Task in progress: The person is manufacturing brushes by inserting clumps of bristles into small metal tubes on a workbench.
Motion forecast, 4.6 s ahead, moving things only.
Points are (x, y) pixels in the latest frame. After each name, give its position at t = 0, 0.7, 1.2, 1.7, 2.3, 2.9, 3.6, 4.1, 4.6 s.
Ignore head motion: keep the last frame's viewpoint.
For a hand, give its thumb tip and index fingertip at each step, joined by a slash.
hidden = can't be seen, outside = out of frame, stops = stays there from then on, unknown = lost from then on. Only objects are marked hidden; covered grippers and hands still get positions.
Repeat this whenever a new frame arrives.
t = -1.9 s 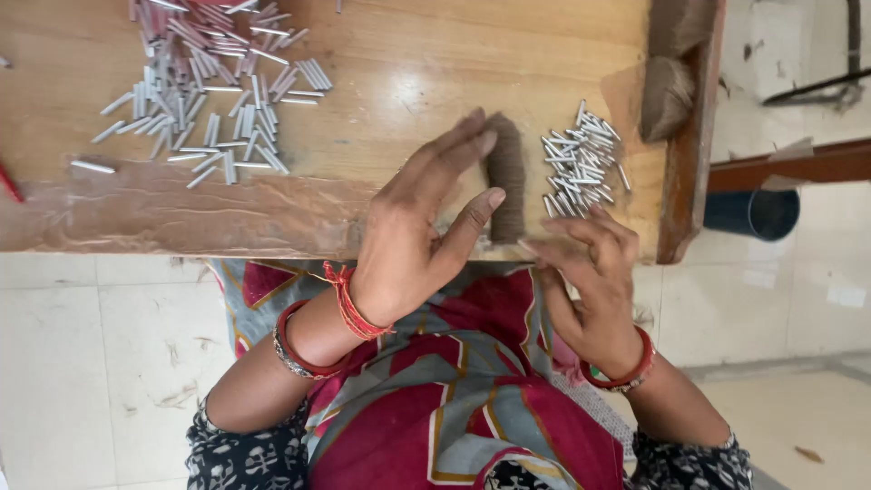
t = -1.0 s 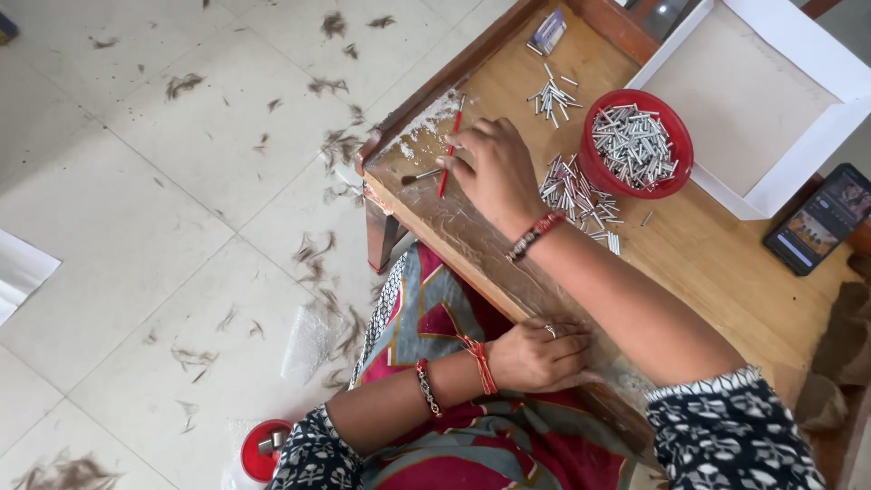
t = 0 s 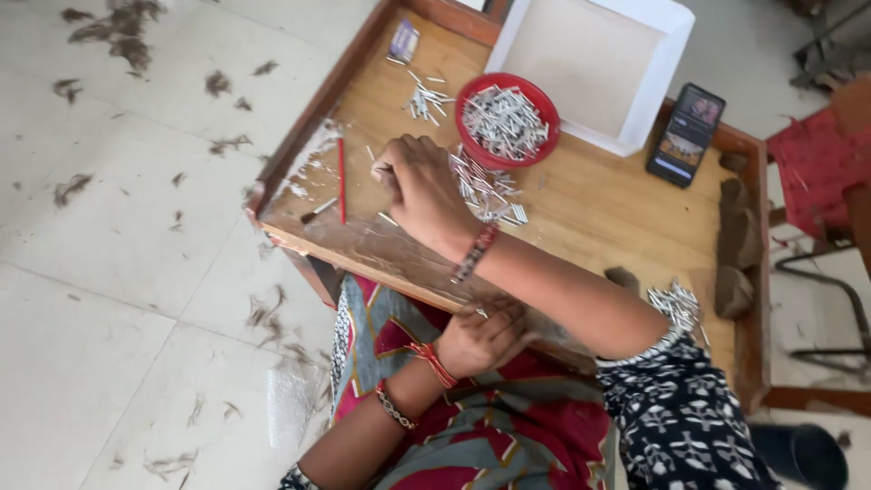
bunch of small metal tubes: (490, 201) (490, 201) (490, 201) (490, 201) (490, 201) (490, 201) (490, 201) (490, 201) (436, 240)
small clump of brown bristles: hidden hidden hidden hidden hidden (603, 414) (608, 433) (612, 439) (613, 423)
left hand: (532, 333)/(523, 316) (623, 377)/(628, 365) (614, 385)/(646, 329) (608, 396)/(646, 325) (604, 402)/(642, 325) (622, 391)/(648, 331) (598, 435)/(599, 432) (598, 443)/(600, 444) (462, 271)/(413, 205)
right hand: (390, 178)/(386, 168) (665, 362)/(659, 348) (638, 444)/(621, 425) (635, 443)/(622, 417) (613, 426)/(614, 417) (613, 430)/(610, 410) (613, 449)/(622, 432) (630, 454)/(622, 434) (629, 433)/(626, 418)

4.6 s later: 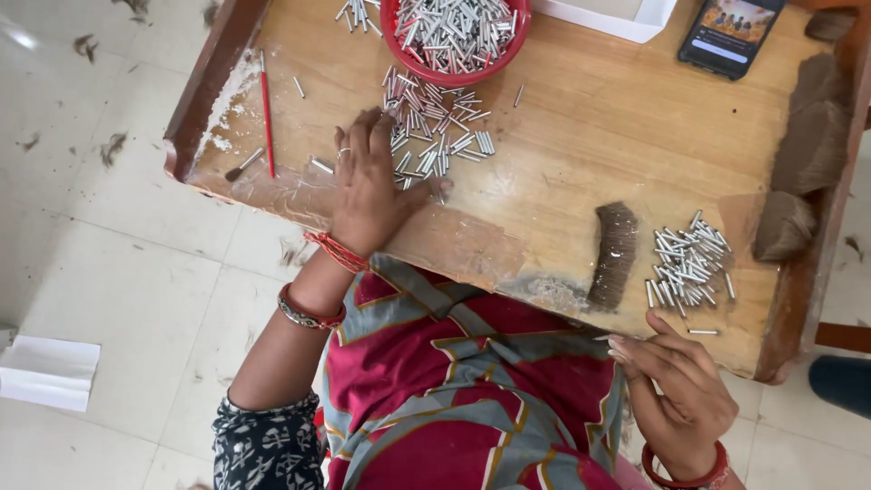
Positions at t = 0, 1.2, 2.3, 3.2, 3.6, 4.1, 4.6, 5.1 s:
bunch of small metal tubes: (419, 152) (510, 185) (507, 198) stops
small clump of brown bristles: (606, 339) (614, 338) (622, 364) (605, 353) (601, 357) (602, 346) hidden hidden
left hand: (446, 184)/(385, 111) (504, 192)/(504, 178) (599, 342)/(595, 330) (591, 344)/(584, 331) (590, 350)/(584, 335) (591, 351)/(585, 335) (598, 359)/(588, 350) (598, 291)/(635, 252)
right hand: (625, 350)/(619, 334) (627, 360)/(625, 345) (627, 370)/(629, 361) (620, 360)/(623, 348) (621, 370)/(621, 351) (623, 377)/(623, 349) (621, 380)/(617, 358) (638, 354)/(614, 327)

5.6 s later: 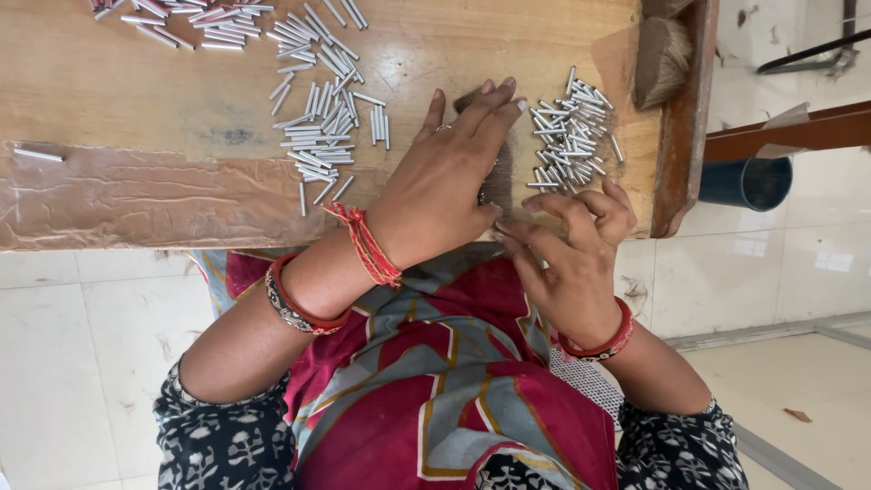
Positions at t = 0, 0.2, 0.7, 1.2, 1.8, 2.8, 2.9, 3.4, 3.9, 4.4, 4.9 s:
small metal tube: hidden hidden hidden hidden hidden hidden (481, 221) (501, 279) (515, 289) (505, 268) (503, 271)
small clump of brown bristles: hidden hidden hidden (493, 238) (492, 262) (505, 250) (505, 256) (511, 282) (501, 275) (493, 259) (494, 255)
left hand: (491, 210)/(516, 101) (488, 205)/(515, 104) (496, 202)/(513, 105) (470, 240)/(462, 225) (477, 277)/(489, 277) (426, 179)/(424, 159) (469, 236)/(473, 213) (483, 266)/(481, 256) (481, 266)/(482, 257) (475, 257)/(471, 243) (482, 266)/(475, 251)
right hand: (507, 241)/(508, 228) (510, 235)/(509, 228) (508, 242)/(508, 231) (504, 254)/(503, 241) (506, 286)/(503, 257) (521, 269)/(514, 258) (519, 272)/(518, 259) (515, 285)/(521, 272) (505, 284)/(511, 271) (512, 269)/(508, 251) (519, 286)/(512, 260)

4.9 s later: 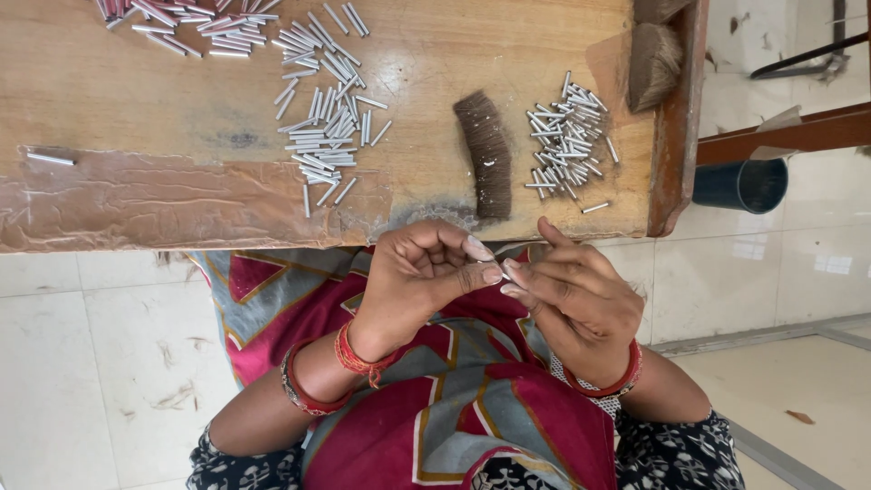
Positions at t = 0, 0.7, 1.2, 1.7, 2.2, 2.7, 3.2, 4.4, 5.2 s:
small clump of brown bristles: hidden hidden hidden hidden (501, 242) (483, 256) (493, 264) (510, 281) (496, 269)
left hand: (485, 272)/(479, 257) (488, 189)/(498, 134) (491, 215)/(509, 125) (496, 219)/(512, 127) (495, 210)/(503, 126) (475, 268)/(467, 248) (490, 280)/(493, 282) (486, 264)/(481, 255) (482, 260)/(475, 249)
right hand: (522, 291)/(515, 266) (543, 249)/(509, 235) (516, 250)/(509, 236) (511, 242)/(511, 242) (514, 249)/(505, 233) (500, 266)/(497, 254) (507, 289)/(503, 264) (524, 290)/(523, 273) (508, 273)/(508, 257)

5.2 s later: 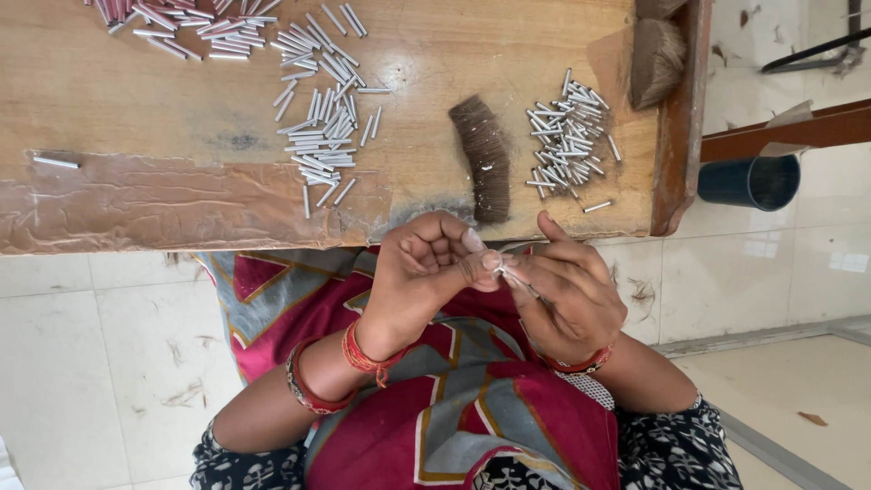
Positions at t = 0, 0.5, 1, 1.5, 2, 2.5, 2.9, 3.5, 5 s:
small clump of brown bristles: hidden hidden hidden hidden hidden hidden hidden (490, 244) (507, 252)
left hand: (485, 258)/(478, 247) (486, 267)/(478, 253) (486, 272)/(480, 264) (477, 260)/(465, 187) (496, 212)/(495, 190) (493, 210)/(495, 197) (498, 210)/(494, 187) (466, 237)/(458, 225) (386, 99)/(394, 85)
right hand: (512, 271)/(511, 255) (503, 283)/(512, 236) (519, 290)/(510, 266) (553, 235)/(522, 217) (515, 245)/(511, 237) (519, 241)/(508, 230) (515, 247)/(513, 240) (505, 261)/(501, 244) (531, 264)/(519, 251)

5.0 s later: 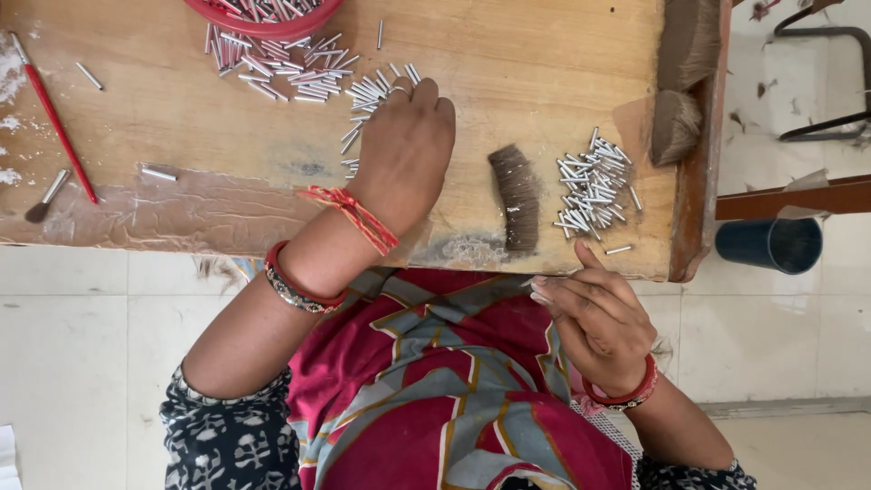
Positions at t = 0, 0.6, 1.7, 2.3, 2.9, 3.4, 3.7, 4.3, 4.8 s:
small metal tube: hidden (522, 300) (528, 301) (532, 301) (537, 267) hidden hidden hidden hidden
small clump of brown bristles: (528, 282) (530, 310) (518, 292) (521, 294) hidden hidden hidden hidden hidden
left hand: (428, 141)/(436, 130) (506, 290)/(504, 278) (504, 287)/(499, 277) (506, 296)/(500, 286) (499, 280)/(502, 258) (517, 251)/(502, 202) (518, 244)/(521, 228) (519, 247)/(522, 224) (483, 259)/(470, 246)
right hand: (549, 295)/(540, 281) (543, 315)/(542, 306) (533, 303)/(528, 284) (532, 315)/(537, 283) (550, 282)/(546, 272) (557, 276)/(534, 259) (539, 275)/(535, 270) (535, 283)/(529, 272) (526, 286)/(521, 269)

